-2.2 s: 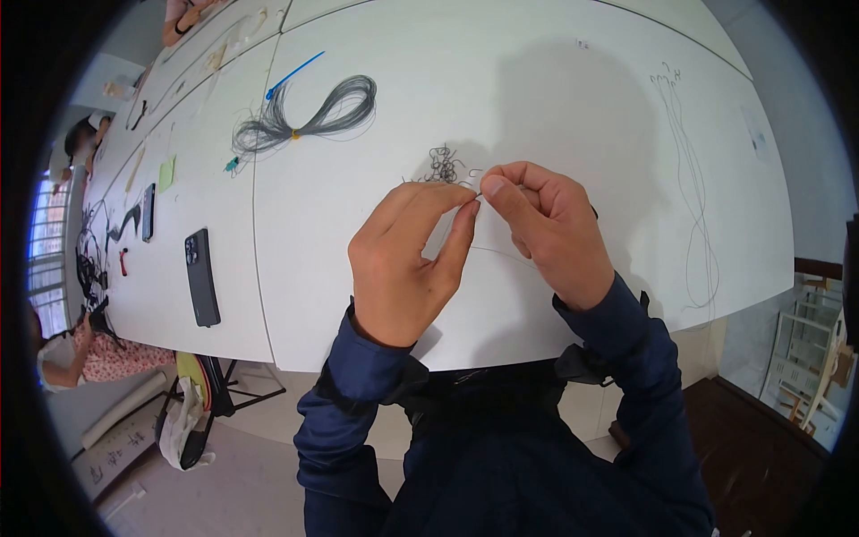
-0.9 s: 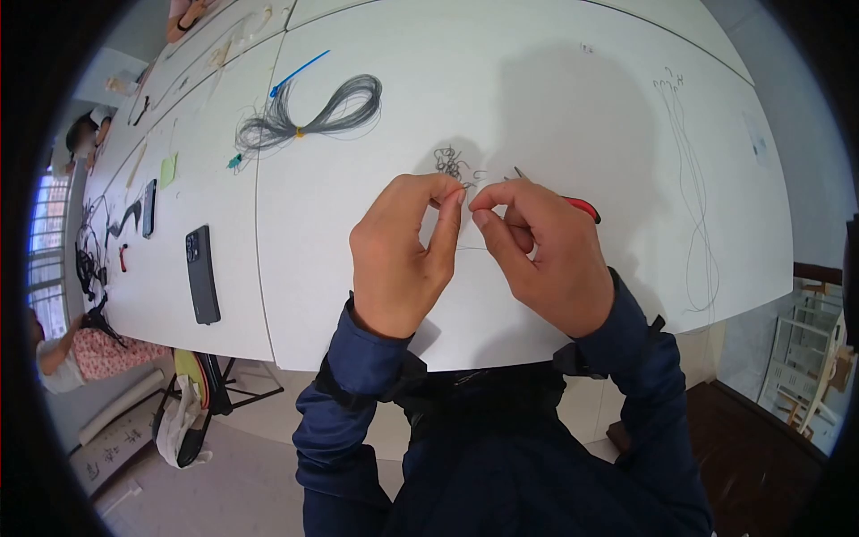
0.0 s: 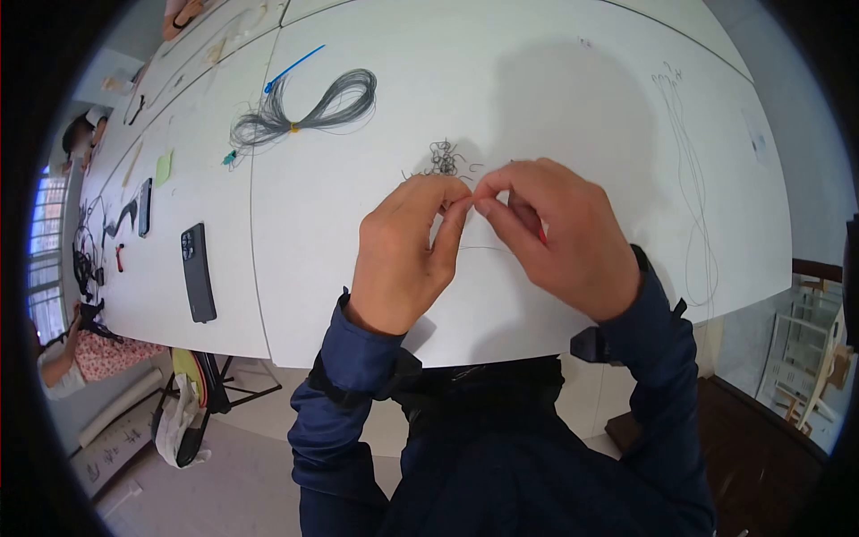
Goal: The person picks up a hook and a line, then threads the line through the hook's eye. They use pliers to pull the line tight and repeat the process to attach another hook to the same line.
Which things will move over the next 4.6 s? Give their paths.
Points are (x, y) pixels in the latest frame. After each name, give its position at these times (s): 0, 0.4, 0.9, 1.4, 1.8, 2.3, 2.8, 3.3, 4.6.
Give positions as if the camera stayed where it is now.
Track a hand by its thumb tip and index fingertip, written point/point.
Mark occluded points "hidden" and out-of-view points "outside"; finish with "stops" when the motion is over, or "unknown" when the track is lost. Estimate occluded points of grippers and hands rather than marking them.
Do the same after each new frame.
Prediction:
small metal fishing hook: (472, 199) (474, 198) (481, 206) (463, 189) (476, 206) (459, 192) (455, 198) hidden (439, 201)
single strand of fishing line: (483, 247) (492, 249) (494, 251) (468, 248) (490, 254) (474, 245) (471, 232) (463, 241) (453, 181)
left hand: (461, 203)/(457, 193) (457, 206)/(453, 196) (466, 213)/(463, 203) (450, 198)/(444, 189) (460, 216)/(457, 205) (449, 202)/(443, 195) (447, 203)/(443, 192) (448, 200)/(445, 192) (421, 186)/(439, 193)
right hand: (486, 206)/(489, 197) (487, 202)/(489, 201) (483, 191)/(488, 187) (476, 216)/(478, 208) (474, 182)/(482, 185) (476, 195)/(471, 183) (472, 191)/(476, 191) (463, 195)/(450, 166) (458, 201)/(460, 207)

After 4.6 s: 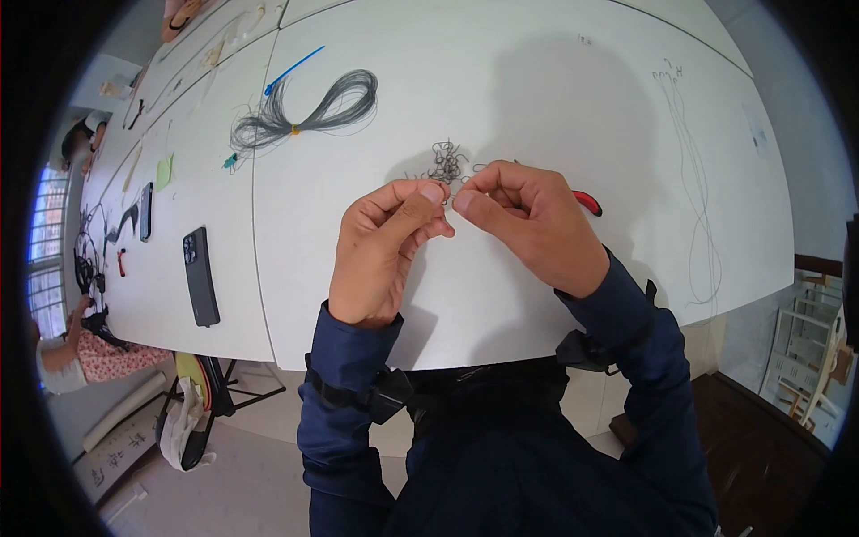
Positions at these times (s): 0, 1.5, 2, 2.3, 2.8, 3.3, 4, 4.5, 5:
red and black pliers: (578, 197) (528, 201) (591, 218) (526, 212) (504, 217) (688, 114) (805, 183) (547, 206) (522, 214)
small metal fishing hook: (444, 203) (445, 190) (449, 191) (451, 191) (454, 191) (460, 202) (466, 215) (496, 222) (497, 238)
single strand of fishing line: (458, 183) (466, 251) (393, 203) (459, 222) (457, 225) (544, 143) (629, 173) (625, 169) (615, 173)
left hand: (426, 188)/(444, 195) (427, 191)/(431, 192) (334, 170)/(350, 170) (438, 189)/(436, 184) (443, 194)/(444, 189) (440, 207)/(447, 212) (455, 219)/(460, 222) (487, 228)/(485, 224) (487, 243)/(490, 238)
right hand: (463, 202)/(465, 208) (530, 219)/(536, 193) (596, 223)/(590, 225) (516, 235)/(525, 204) (491, 233)/(508, 211) (692, 129)/(668, 124) (801, 176)/(790, 178) (532, 231)/(535, 222) (509, 233)/(511, 232)

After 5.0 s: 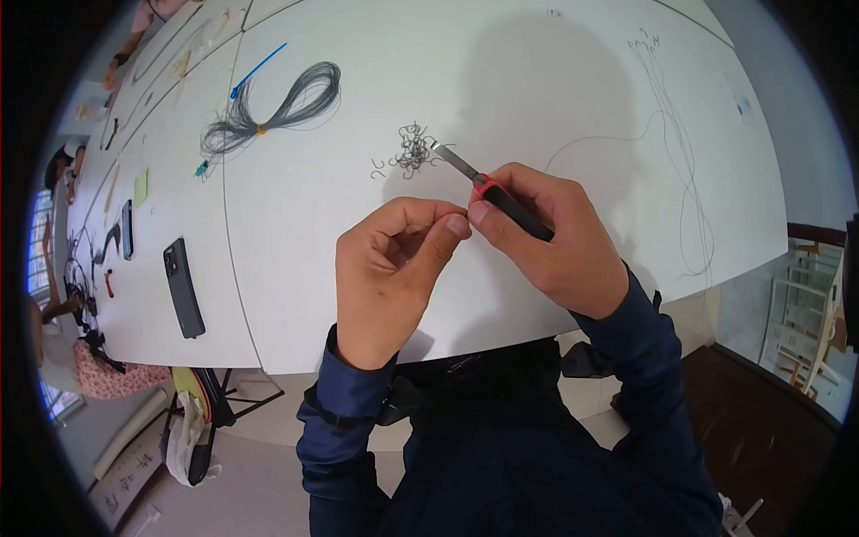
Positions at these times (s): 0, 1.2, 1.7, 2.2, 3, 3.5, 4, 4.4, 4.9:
red and black pliers: (487, 187) (500, 173) (491, 180) (504, 179) (475, 221) (470, 212) (474, 181) (472, 187) (481, 234)
small metal fishing hook: (467, 217) (453, 205) (445, 209) (439, 202) (425, 188) (424, 178) (443, 204) (442, 209) (430, 196)
single strand of fishing line: (591, 137) (585, 139) (585, 139) (589, 139) (577, 138) (575, 138) (575, 136) (569, 137) (569, 152)
left hand: (456, 223)/(460, 218) (433, 204)/(448, 198) (427, 211)/(444, 204) (427, 207)/(436, 202) (417, 195)/(416, 193) (416, 188)/(420, 184) (419, 202)/(437, 196) (413, 204)/(432, 203) (398, 189)/(419, 195)
right hand: (478, 210)/(482, 209) (468, 208)/(469, 198) (456, 221)/(467, 203) (480, 204)/(488, 192) (466, 234)/(476, 248) (463, 219)/(468, 233) (458, 201)/(450, 214) (457, 206)/(453, 224) (473, 251)/(476, 261)

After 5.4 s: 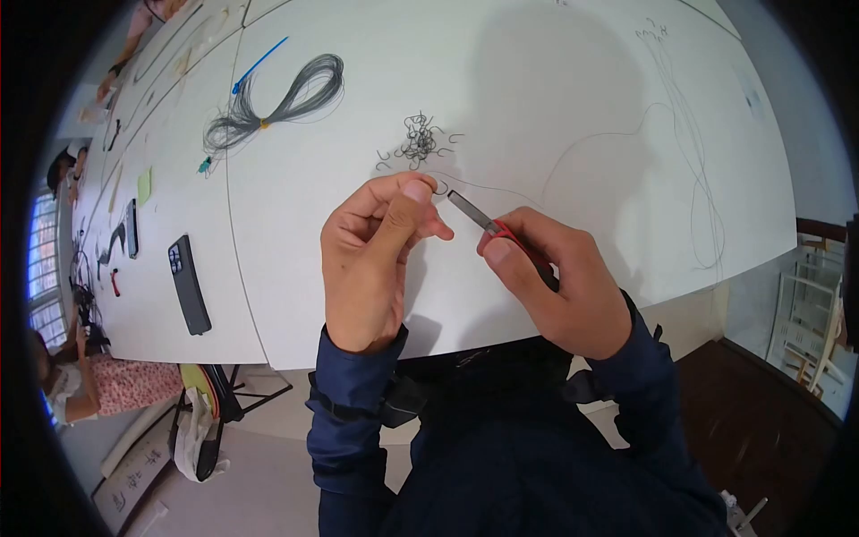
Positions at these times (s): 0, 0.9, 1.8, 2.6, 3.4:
red and black pliers: (498, 231) (495, 232) (497, 233) (502, 220) (506, 215)
small metal fishing hook: (442, 188) (438, 192) (445, 195) (448, 198) (455, 202)
left hand: (413, 186)/(431, 185) (416, 190)/(434, 191) (413, 189)/(443, 191) (444, 208)/(447, 203) (447, 206)/(452, 201)
right hand: (491, 250)/(500, 261) (480, 249)/(502, 252) (488, 249)/(505, 262) (496, 237)/(500, 242) (500, 228)/(502, 243)

